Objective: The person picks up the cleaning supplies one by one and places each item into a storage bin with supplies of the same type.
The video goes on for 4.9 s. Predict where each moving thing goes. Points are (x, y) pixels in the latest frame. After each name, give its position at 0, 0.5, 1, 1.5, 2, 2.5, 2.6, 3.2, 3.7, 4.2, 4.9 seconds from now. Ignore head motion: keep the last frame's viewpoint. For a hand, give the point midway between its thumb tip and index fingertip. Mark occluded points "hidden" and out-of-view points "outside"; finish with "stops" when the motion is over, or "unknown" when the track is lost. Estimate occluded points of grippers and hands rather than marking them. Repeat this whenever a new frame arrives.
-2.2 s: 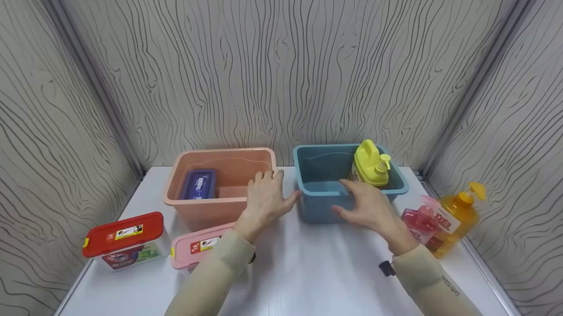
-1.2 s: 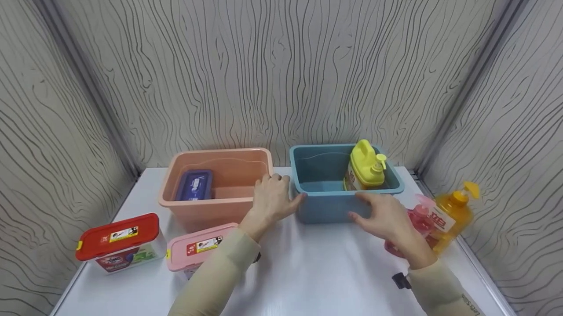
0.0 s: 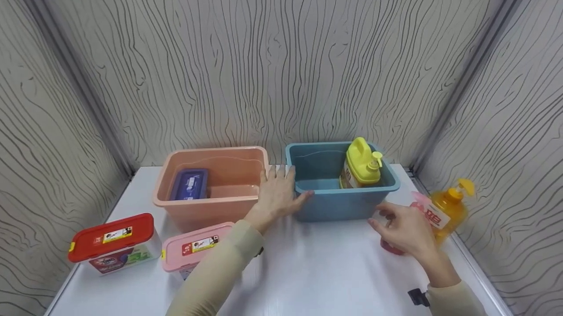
pink pump soap bottle: (404, 230) (404, 230) (404, 230) (404, 230) (404, 230) (404, 230) (404, 230) (410, 225) (407, 225) (404, 226) (395, 222)
right hand: (378, 222) (392, 225) (412, 227) (426, 225) (426, 218) (419, 216) (419, 215) (420, 215) (421, 213) (418, 213) (414, 210)

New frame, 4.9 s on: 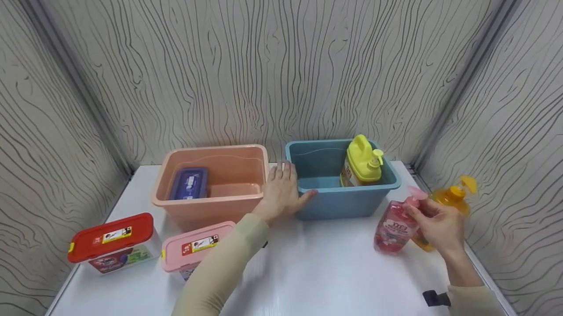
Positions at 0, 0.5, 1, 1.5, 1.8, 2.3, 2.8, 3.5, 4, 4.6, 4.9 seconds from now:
pink pump soap bottle: (397, 225) (394, 221) (391, 215) (389, 209) (387, 205) (384, 200) (379, 192) (364, 174) (351, 163) (338, 155) (332, 158)
right hand: (415, 208) (412, 206) (410, 201) (405, 193) (404, 189) (400, 181) (394, 172) (378, 152) (364, 141) (348, 135) (341, 138)

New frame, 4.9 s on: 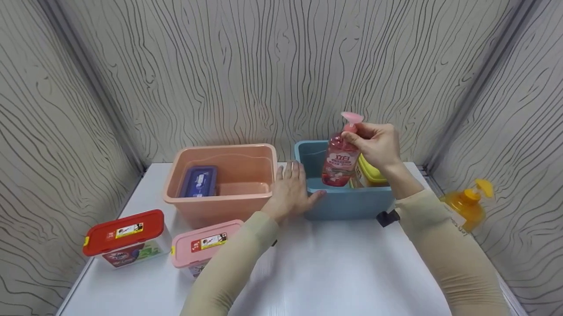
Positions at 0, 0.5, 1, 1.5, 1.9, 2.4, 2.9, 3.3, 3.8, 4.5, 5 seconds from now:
pink pump soap bottle: (341, 158) (334, 163) (328, 168) (323, 173) (322, 175) (321, 178) stops
right hand: (351, 138) (342, 144) (334, 156) (329, 164) (327, 169) (326, 176) (325, 180) (324, 183) stops

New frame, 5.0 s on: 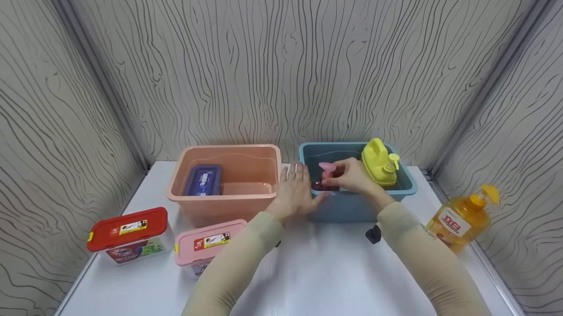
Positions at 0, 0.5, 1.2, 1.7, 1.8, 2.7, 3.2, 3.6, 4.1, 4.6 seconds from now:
right hand: (331, 187) (333, 184) (340, 185) (346, 189) (347, 189) (358, 201) (368, 206) (376, 209) (391, 213) (400, 218)

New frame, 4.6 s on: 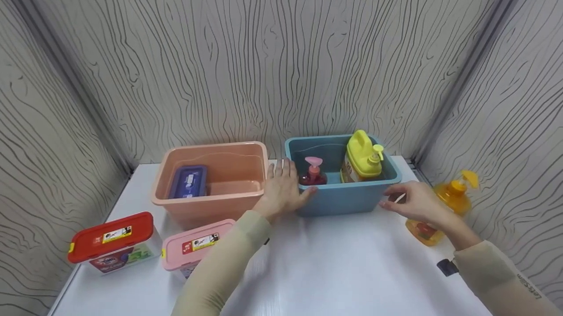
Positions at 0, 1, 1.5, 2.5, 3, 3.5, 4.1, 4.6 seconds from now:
right hand: (386, 207) (411, 209) (429, 213) (458, 213) (471, 206) (471, 199) (465, 197) (463, 195)

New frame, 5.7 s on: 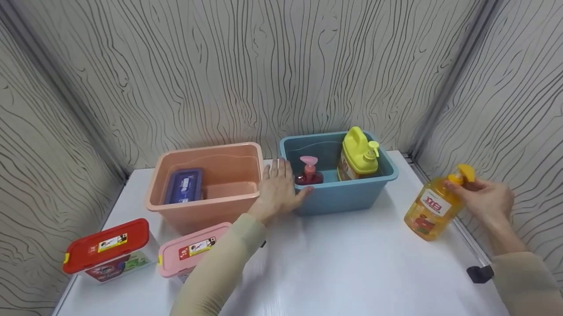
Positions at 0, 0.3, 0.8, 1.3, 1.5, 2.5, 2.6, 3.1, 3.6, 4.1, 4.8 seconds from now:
orange pump soap bottle: (435, 208) (434, 208) (435, 209) (428, 209) (425, 210) (424, 210) (424, 210) (420, 210) (416, 209) (411, 206) (400, 201)
right hand: (460, 190) (461, 191) (464, 189) (453, 190) (449, 191) (446, 191) (446, 191) (442, 190) (438, 187) (435, 184) (422, 177)

